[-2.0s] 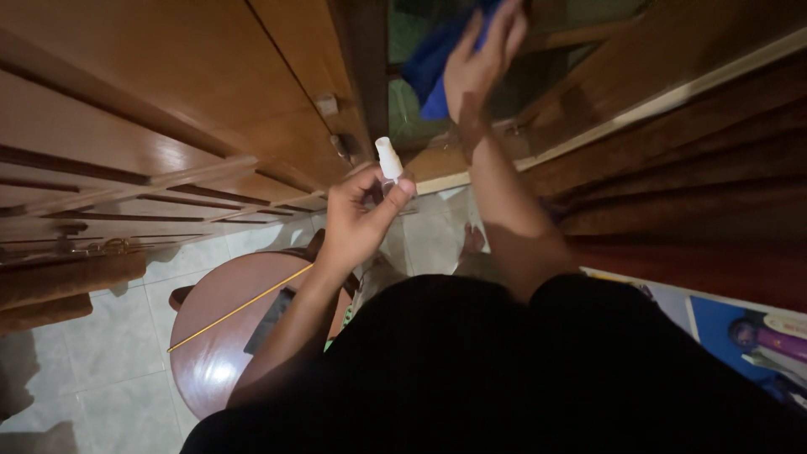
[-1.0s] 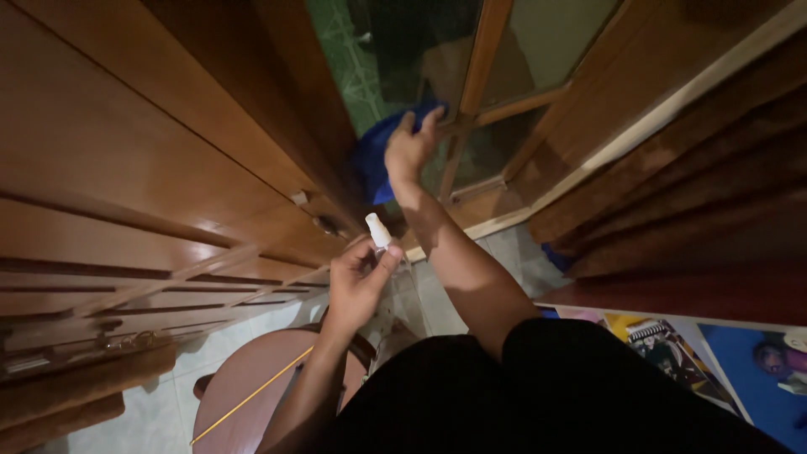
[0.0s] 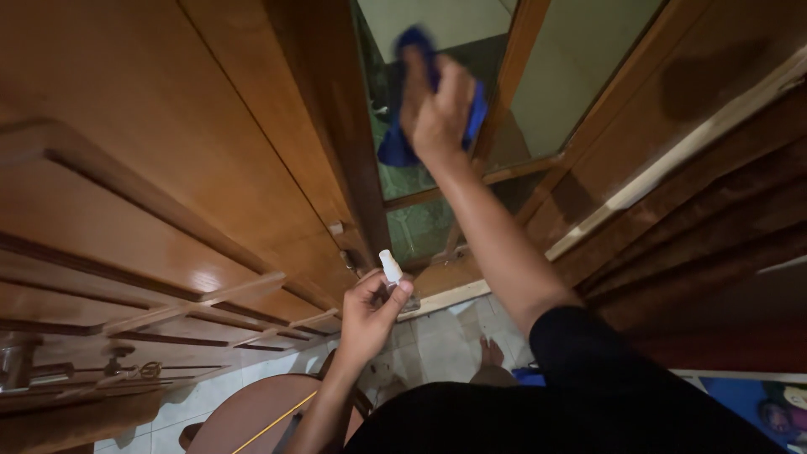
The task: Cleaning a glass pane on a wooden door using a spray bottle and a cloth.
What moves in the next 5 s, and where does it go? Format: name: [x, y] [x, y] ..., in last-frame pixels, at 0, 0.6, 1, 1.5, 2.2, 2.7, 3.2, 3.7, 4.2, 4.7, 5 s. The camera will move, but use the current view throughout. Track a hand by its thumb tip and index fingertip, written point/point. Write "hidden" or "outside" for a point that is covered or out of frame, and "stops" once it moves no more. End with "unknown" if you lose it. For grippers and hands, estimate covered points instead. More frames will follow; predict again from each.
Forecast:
blue cloth: [426, 103] [433, 118] [462, 77] [437, 105] [440, 147] [419, 189] [409, 122] [419, 191] [402, 163] [404, 179] [423, 156]
right hand: [416, 84]/[419, 54] [443, 78]/[472, 52] [445, 23]/outside [468, 43]/[501, 9] [422, 118]/[422, 95] [438, 161]/[464, 151] [390, 124]/[385, 82] [449, 160]/[475, 149] [408, 139]/[439, 127] [398, 180]/[390, 157] [433, 120]/[460, 96]

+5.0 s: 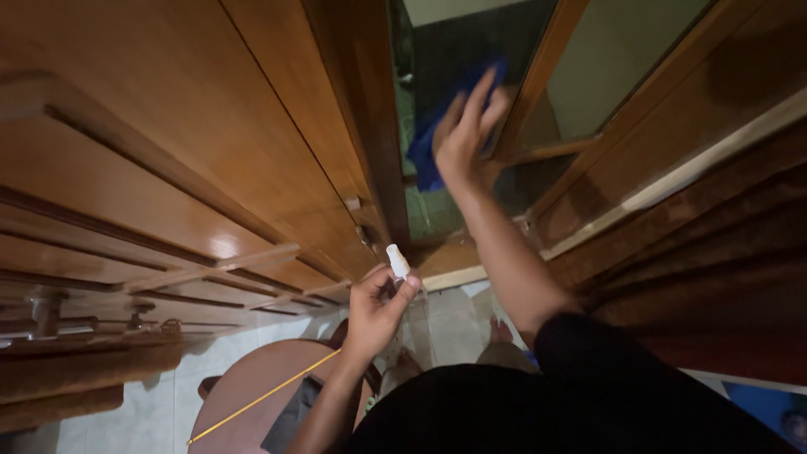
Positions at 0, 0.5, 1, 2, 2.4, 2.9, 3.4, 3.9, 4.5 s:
small clear spray bottle with white nozzle: [402, 274] [405, 272] [407, 274] [397, 283] [396, 294] [477, 358] [529, 375] [531, 375] [547, 382]
blue cloth: [444, 134] [454, 147] [423, 178] [442, 139] [467, 49] [493, 298] [579, 412] [563, 381] [523, 352]
left hand: [416, 281]/[414, 285] [418, 279]/[412, 285] [420, 282]/[418, 283] [410, 289]/[410, 290] [409, 302]/[408, 302] [491, 369]/[489, 355] [540, 382]/[539, 380] [534, 371]/[531, 367] [523, 375]/[521, 361]
right hand: [457, 95]/[488, 69] [468, 120]/[501, 94] [430, 177]/[415, 153] [500, 105]/[497, 100] [436, 18]/outside [492, 274]/[487, 257] [566, 402]/[565, 378] [538, 419]/[543, 376] [570, 404]/[548, 357]

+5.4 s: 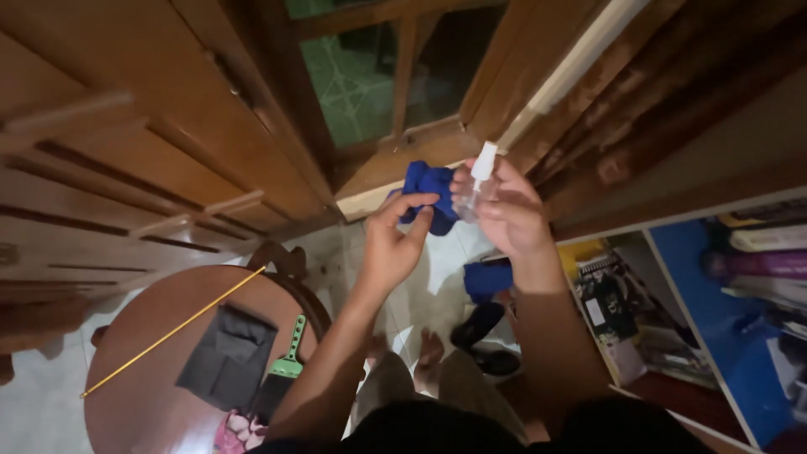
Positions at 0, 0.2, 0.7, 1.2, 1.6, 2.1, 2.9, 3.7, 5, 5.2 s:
small clear spray bottle with white nozzle: [477, 183] [507, 183] [498, 174] [500, 183] [509, 116] outside outside outside [413, 124] [400, 133]
blue cloth: [429, 197] [456, 206] [407, 201] [385, 170] [387, 164] [373, 147] [375, 153] [372, 158] [393, 138] [401, 153]
left hand: [428, 209]/[433, 199] [441, 203]/[447, 197] [381, 177]/[392, 178] [363, 134]/[372, 136] [363, 125]/[372, 126] [346, 123]/[355, 124] [349, 129]/[357, 131] [348, 136]/[356, 136] [399, 140]/[395, 128] [400, 136]/[394, 132]
right hand: [484, 214]/[472, 165] [525, 197]/[498, 158] [509, 182]/[501, 139] [497, 192]/[516, 149] [493, 116]/[522, 87] outside outside outside [408, 134]/[423, 110] [392, 154]/[418, 119]

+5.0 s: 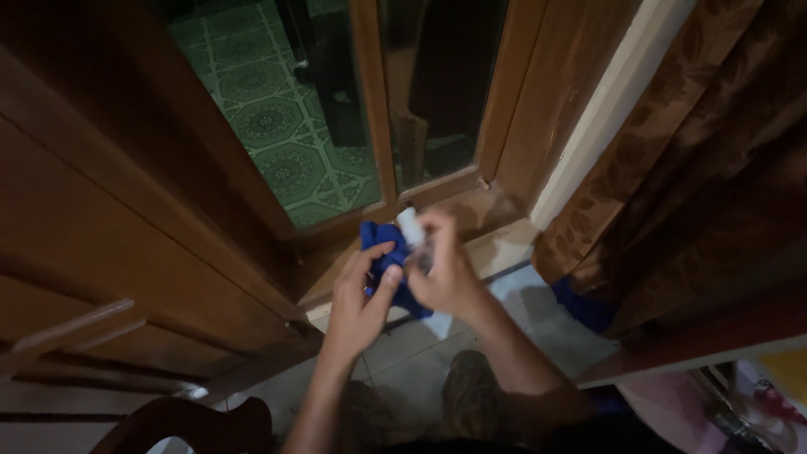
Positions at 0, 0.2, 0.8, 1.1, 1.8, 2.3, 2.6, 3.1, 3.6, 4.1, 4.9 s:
small clear spray bottle with white nozzle: [416, 240] [397, 257] [392, 123] [387, 33] outside outside outside outside outside outside outside
blue cloth: [388, 265] [404, 286] outside outside outside outside outside outside outside outside outside
left hand: [397, 268]/[389, 250] [397, 262]/[389, 256] [394, 132]/[386, 118] [391, 42]/[381, 26] outside outside outside outside [401, 1]/outside outside [398, 3]/outside
right hand: [412, 254]/[427, 217] [390, 289]/[421, 232] outside outside outside outside outside outside outside outside outside

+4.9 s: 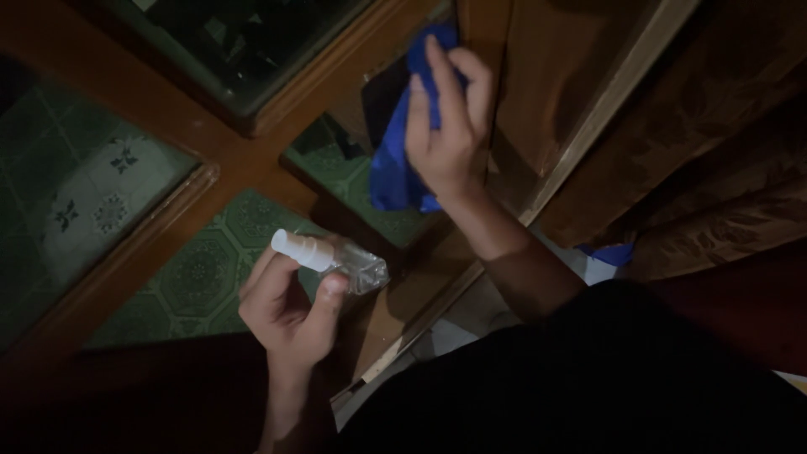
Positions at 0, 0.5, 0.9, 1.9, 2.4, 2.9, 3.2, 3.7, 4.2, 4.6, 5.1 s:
small clear spray bottle with white nozzle: [332, 259] [329, 264] [336, 270] [347, 274] [345, 276] [349, 276] [351, 281] [345, 288] stops
blue cloth: [406, 131] [421, 131] [429, 137] [427, 164] [427, 170] [417, 177] [433, 159] [433, 165] [411, 188] [418, 190] [384, 195]
left hand: [343, 270]/[325, 245] [341, 275]/[326, 252] [347, 281]/[332, 256] [356, 286]/[339, 261] [356, 288]/[341, 264] [359, 290]/[342, 265] [363, 294]/[346, 268] [358, 301]/[339, 270] [359, 309]/[340, 275] stops
right hand: [420, 77]/[432, 43] [438, 79]/[451, 45] [444, 90]/[458, 57] [440, 122]/[446, 100] [427, 137]/[434, 118] [399, 172]/[402, 149] [441, 113]/[450, 89] [435, 132]/[447, 104] [405, 168]/[406, 145] [409, 177]/[415, 146] [375, 195]/[359, 173]

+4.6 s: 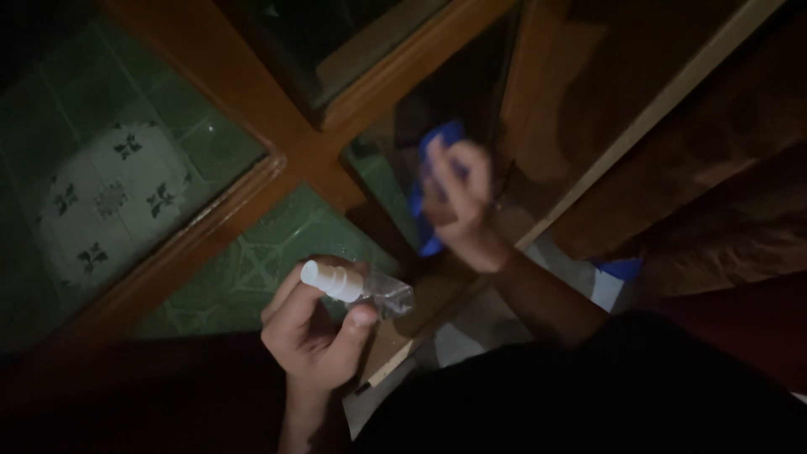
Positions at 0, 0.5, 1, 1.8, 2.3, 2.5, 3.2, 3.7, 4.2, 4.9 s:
small clear spray bottle with white nozzle: [359, 288] [361, 288] [359, 289] [358, 296] [367, 306] [370, 297] [385, 301] [391, 300] [391, 296] [393, 293]
blue cloth: [434, 187] [400, 189] [391, 179] [380, 175] [418, 159] [430, 192] [446, 152] [451, 153] [444, 149] [442, 181]
left hand: [373, 304]/[353, 271] [378, 308]/[356, 269] [374, 306]/[352, 272] [371, 312]/[352, 279] [383, 327]/[361, 287] [384, 316]/[365, 280] [398, 315]/[380, 281] [405, 318]/[387, 283] [403, 313]/[386, 278] [405, 309]/[386, 277]
right hand: [425, 173]/[434, 141] [390, 189]/[377, 164] [382, 169]/[376, 140] [365, 174]/[350, 151] [439, 121]/[442, 88] [436, 169]/[438, 150] [461, 107]/[475, 80] [485, 87]/[505, 51] [466, 102]/[489, 66] [467, 137]/[481, 110]

